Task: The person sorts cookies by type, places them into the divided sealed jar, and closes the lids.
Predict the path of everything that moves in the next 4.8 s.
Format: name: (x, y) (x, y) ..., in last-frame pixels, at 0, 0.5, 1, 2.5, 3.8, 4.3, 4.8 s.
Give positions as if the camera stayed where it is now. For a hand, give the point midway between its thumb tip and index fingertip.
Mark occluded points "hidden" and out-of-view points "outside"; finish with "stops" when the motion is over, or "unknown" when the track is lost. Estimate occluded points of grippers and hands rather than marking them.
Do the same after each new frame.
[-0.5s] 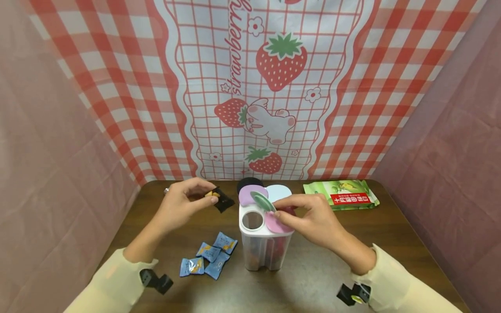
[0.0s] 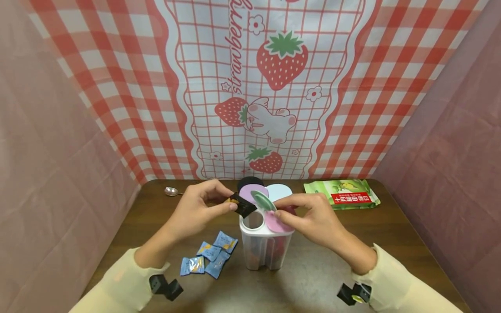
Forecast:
black cookie packet: (242, 206) (251, 214) (253, 219) hidden hidden hidden hidden
left hand: (235, 202) (246, 213) (249, 217) (253, 228) (223, 227) (225, 234) (224, 238)

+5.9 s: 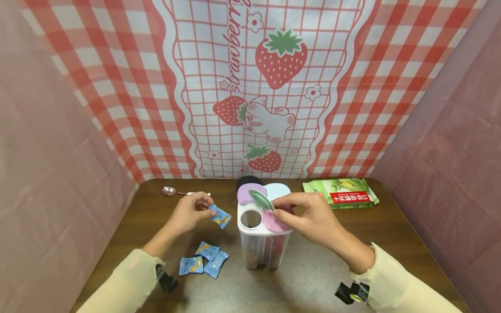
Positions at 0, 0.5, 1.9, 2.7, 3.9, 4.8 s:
blue cookie packet: (220, 216) (223, 201) (251, 215) (251, 220) hidden hidden
left hand: (215, 208) (216, 194) (248, 210) (256, 218) (224, 218) (190, 250)

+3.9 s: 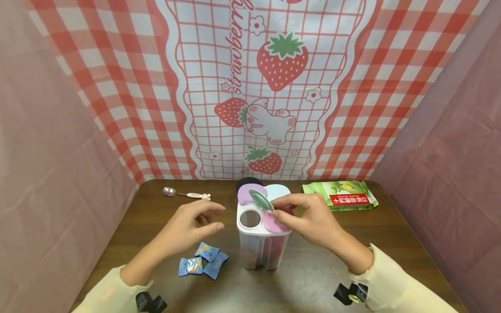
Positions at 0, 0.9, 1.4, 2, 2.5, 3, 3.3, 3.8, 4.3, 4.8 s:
blue cookie packet: (191, 266) (191, 266) (191, 266) (191, 265) (187, 262) (186, 250) (190, 240) (211, 218) (234, 206) (249, 211)
left hand: (225, 219) (190, 250) (190, 260) (191, 265) (187, 261) (185, 246) (186, 237) (204, 214) (225, 204) (241, 207)

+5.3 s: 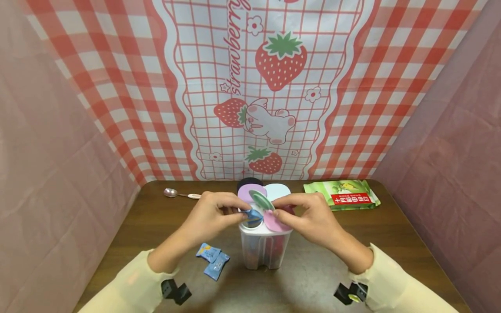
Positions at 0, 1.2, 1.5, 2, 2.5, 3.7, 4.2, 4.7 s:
left hand: (249, 213) (252, 222) (252, 228) (232, 213) (216, 222) (208, 246) stops

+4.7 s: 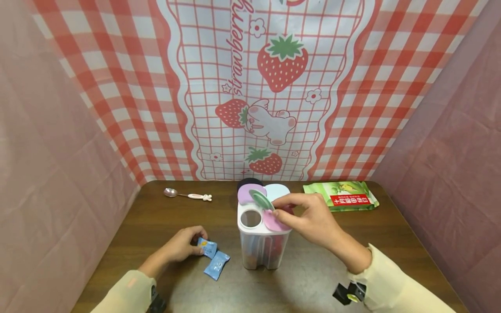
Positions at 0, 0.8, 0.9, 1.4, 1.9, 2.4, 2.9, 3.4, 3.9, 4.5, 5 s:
blue cookie packet: (207, 248) (204, 232) (206, 228) (213, 210) (232, 204) (246, 207) (252, 212) (253, 216) hidden hidden hidden
left hand: (205, 246) (200, 225) (201, 222) (208, 203) (225, 195) (242, 201) (250, 210) (252, 217) (249, 220) (232, 218) (220, 233)

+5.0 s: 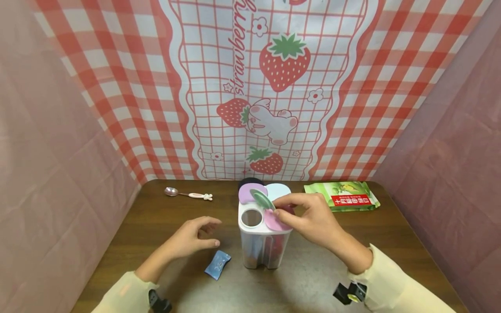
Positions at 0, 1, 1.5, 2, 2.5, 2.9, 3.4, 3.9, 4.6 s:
blue cookie packet: (218, 264) (218, 264) (219, 264) (216, 264) (212, 255) (211, 239) (213, 213) (229, 195) (250, 208)
left hand: (221, 232) (218, 256) (218, 259) (213, 257) (210, 249) (208, 236) (210, 208) (220, 192) (243, 205)

